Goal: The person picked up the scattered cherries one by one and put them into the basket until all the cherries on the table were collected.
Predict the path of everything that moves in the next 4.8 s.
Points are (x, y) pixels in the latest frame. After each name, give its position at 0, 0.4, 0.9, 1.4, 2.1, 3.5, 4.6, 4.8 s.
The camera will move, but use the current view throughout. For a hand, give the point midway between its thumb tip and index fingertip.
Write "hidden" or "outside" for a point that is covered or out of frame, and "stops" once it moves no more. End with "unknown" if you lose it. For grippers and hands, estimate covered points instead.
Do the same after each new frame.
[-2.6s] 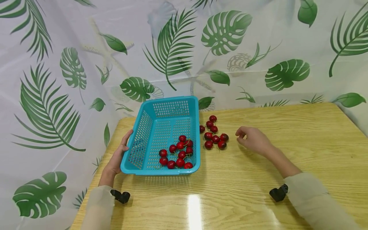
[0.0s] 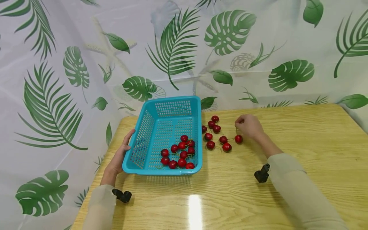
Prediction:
red cherry: (239, 139) (233, 126) (214, 113) (181, 129) hidden (167, 146) stops
right hand: (237, 124) (237, 114) (224, 105) (191, 120) (170, 146) (175, 158) (178, 141) (191, 125)

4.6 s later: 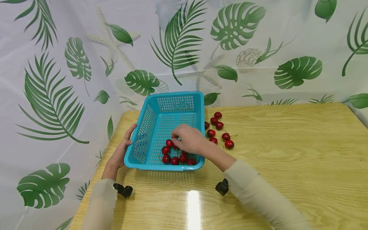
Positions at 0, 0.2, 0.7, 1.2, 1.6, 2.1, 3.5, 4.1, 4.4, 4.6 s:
red cherry: (226, 137) (226, 137) (226, 137) (226, 137) (226, 137) (226, 137) (225, 117) (201, 107) (186, 112) (178, 118)
right hand: (180, 137) (194, 122) (231, 116) (237, 130) (236, 132) (237, 136) (236, 120) (214, 112) (201, 115) (194, 120)

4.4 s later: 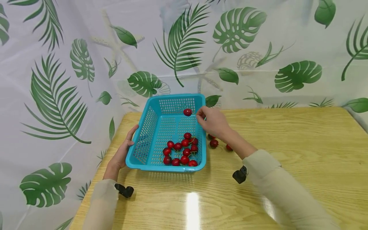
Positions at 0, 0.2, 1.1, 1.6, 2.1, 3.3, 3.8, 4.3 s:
red cherry: (187, 112) (180, 119) (175, 134) (177, 136) (179, 138) stops
right hand: (202, 117) (195, 121) (189, 133) (190, 135) (190, 136) (199, 112) (230, 113) (234, 126)

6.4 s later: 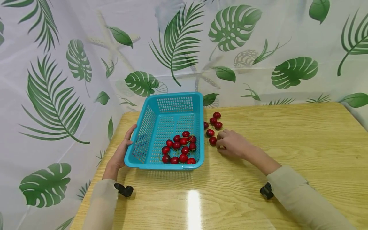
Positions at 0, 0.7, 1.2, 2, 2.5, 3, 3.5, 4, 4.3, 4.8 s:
red cherry: hidden (217, 134) (194, 126) (179, 142) (171, 150) stops
right hand: (221, 146) (218, 126) (198, 121) (178, 146) (186, 146) (187, 146) (182, 134) (209, 113) (226, 117) (229, 123)

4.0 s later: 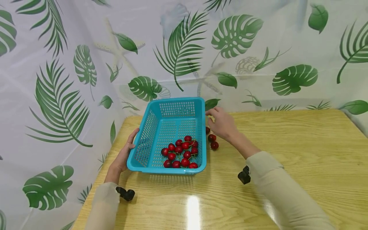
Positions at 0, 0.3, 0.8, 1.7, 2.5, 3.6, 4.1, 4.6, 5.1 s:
red cherry: (220, 130) (220, 130) (220, 130) (220, 130) (220, 131) (190, 120) (179, 133) (182, 139) (183, 138)
left hand: (146, 135) (146, 135) (147, 135) (146, 136) (147, 136) (147, 136) (148, 136) (149, 136) (150, 143)
right hand: (211, 117) (228, 122) (230, 128) (230, 134) (228, 133) (200, 123) (193, 133) (194, 136) (199, 116)

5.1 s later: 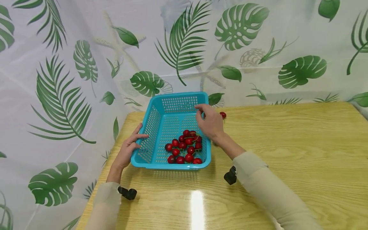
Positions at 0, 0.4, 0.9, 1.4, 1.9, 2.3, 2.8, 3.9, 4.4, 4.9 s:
red cherry: (223, 115) (223, 115) (223, 115) (223, 115) (223, 115) (222, 116) (226, 113) (205, 93) (183, 107) (179, 120)
right hand: (202, 111) (234, 112) (230, 120) (228, 122) (228, 122) (229, 123) (233, 118) (216, 101) (197, 111) (192, 121)

